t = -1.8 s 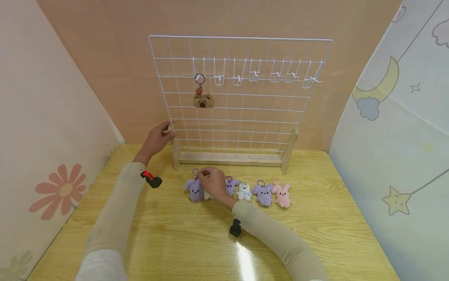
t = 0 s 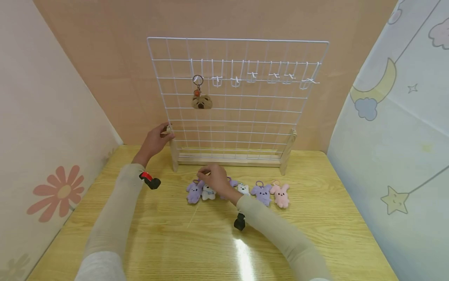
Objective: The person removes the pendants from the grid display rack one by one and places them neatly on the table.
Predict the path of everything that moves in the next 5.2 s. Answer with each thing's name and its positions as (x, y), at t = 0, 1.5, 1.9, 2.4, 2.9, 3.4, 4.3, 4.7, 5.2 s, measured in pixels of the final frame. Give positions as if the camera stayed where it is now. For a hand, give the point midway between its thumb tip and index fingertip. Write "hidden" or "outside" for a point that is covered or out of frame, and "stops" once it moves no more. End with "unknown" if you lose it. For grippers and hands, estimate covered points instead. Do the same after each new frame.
brown plush animal keychain: (202, 101) (202, 101) (202, 101) (202, 101) (200, 101) (200, 101) (199, 101) (197, 102) (194, 106)
right hand: (199, 175) (208, 114) (209, 98) (205, 84) (203, 80) (201, 80) (202, 81) (201, 83) (197, 86)

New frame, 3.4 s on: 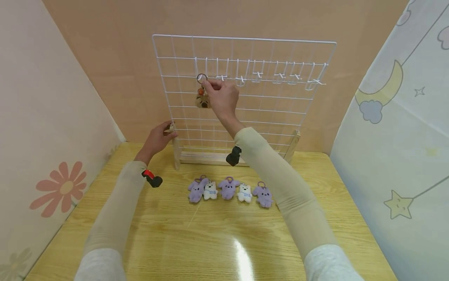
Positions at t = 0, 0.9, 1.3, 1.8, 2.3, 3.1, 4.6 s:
brown plush animal keychain: (203, 100) (203, 100) (201, 101) (199, 106) (196, 115) (197, 133) (190, 170)
right hand: (206, 78) (207, 80) (206, 82) (202, 85) (200, 95) (200, 115) (191, 160)

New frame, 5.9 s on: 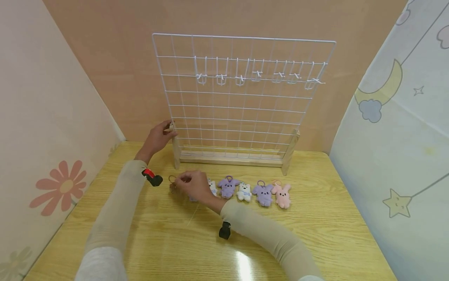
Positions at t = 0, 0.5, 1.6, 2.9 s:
right hand: (176, 182) (176, 185) (184, 175) (191, 170)

